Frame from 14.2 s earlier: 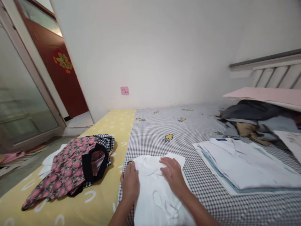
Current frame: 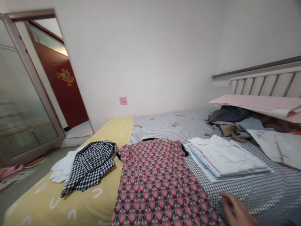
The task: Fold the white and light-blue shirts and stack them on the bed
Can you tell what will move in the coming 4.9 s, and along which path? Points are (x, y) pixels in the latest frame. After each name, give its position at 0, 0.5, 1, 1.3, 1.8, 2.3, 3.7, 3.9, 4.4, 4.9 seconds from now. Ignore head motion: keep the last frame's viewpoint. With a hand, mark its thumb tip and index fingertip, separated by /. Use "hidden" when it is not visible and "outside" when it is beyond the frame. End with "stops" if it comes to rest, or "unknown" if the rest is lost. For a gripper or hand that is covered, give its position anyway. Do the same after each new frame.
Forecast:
pink floral shirt with black trim: (155, 183) (155, 183) (155, 183) (155, 183) (155, 183) (157, 165) stops
right hand: (222, 202)/(219, 196) (164, 162)/(163, 156) (170, 149)/(173, 145) (158, 160)/(155, 152) (154, 170)/(152, 162) (153, 169)/(152, 161) stops

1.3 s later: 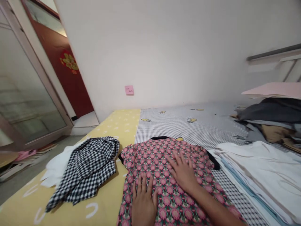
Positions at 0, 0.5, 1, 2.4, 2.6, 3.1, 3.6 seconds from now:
pink floral shirt with black trim: (167, 181) (167, 181) (169, 174) stops
left hand: (154, 190)/(152, 176) (158, 175)/(155, 165) (120, 165)/(124, 157) (133, 155)/(131, 153) (113, 153)/(111, 152) (152, 167)/(153, 157) (146, 167)/(143, 159)
right hand: (172, 168)/(167, 156) (166, 180)/(163, 168) (165, 179)/(163, 167) stops

